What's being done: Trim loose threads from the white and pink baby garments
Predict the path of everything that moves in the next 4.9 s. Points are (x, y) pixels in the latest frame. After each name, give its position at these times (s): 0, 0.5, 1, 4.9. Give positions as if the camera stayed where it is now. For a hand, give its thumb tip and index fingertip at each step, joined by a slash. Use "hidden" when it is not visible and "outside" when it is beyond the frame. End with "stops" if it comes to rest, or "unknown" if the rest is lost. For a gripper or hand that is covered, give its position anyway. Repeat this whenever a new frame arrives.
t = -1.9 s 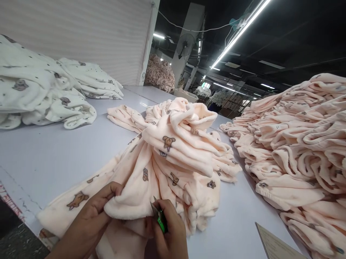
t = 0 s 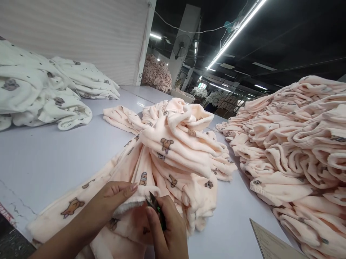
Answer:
green thread snips: (157, 209) (148, 222) (144, 226) (171, 233)
pink bear-print fleece garment: (130, 191) (131, 191) (130, 191) (121, 197)
left hand: (144, 191)/(141, 206) (145, 194)/(139, 213) (144, 198)/(136, 216) (141, 223)/(147, 221)
right hand: (151, 209)/(148, 213) (140, 221)/(143, 217) (135, 224)/(135, 224) (158, 224)/(159, 218)

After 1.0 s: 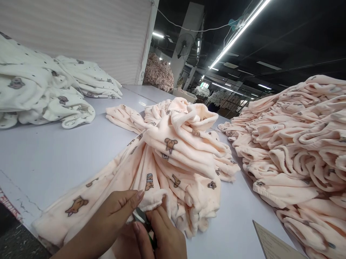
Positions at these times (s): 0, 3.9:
green thread snips: (147, 226) (174, 233)
pink bear-print fleece garment: (132, 191) (123, 196)
left hand: (147, 197)/(138, 215) (144, 223)/(150, 220)
right hand: (137, 223)/(138, 224) (161, 224)/(161, 218)

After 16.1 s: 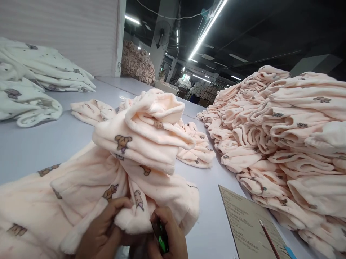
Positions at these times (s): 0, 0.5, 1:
green thread snips: (161, 236) (156, 234) (151, 232)

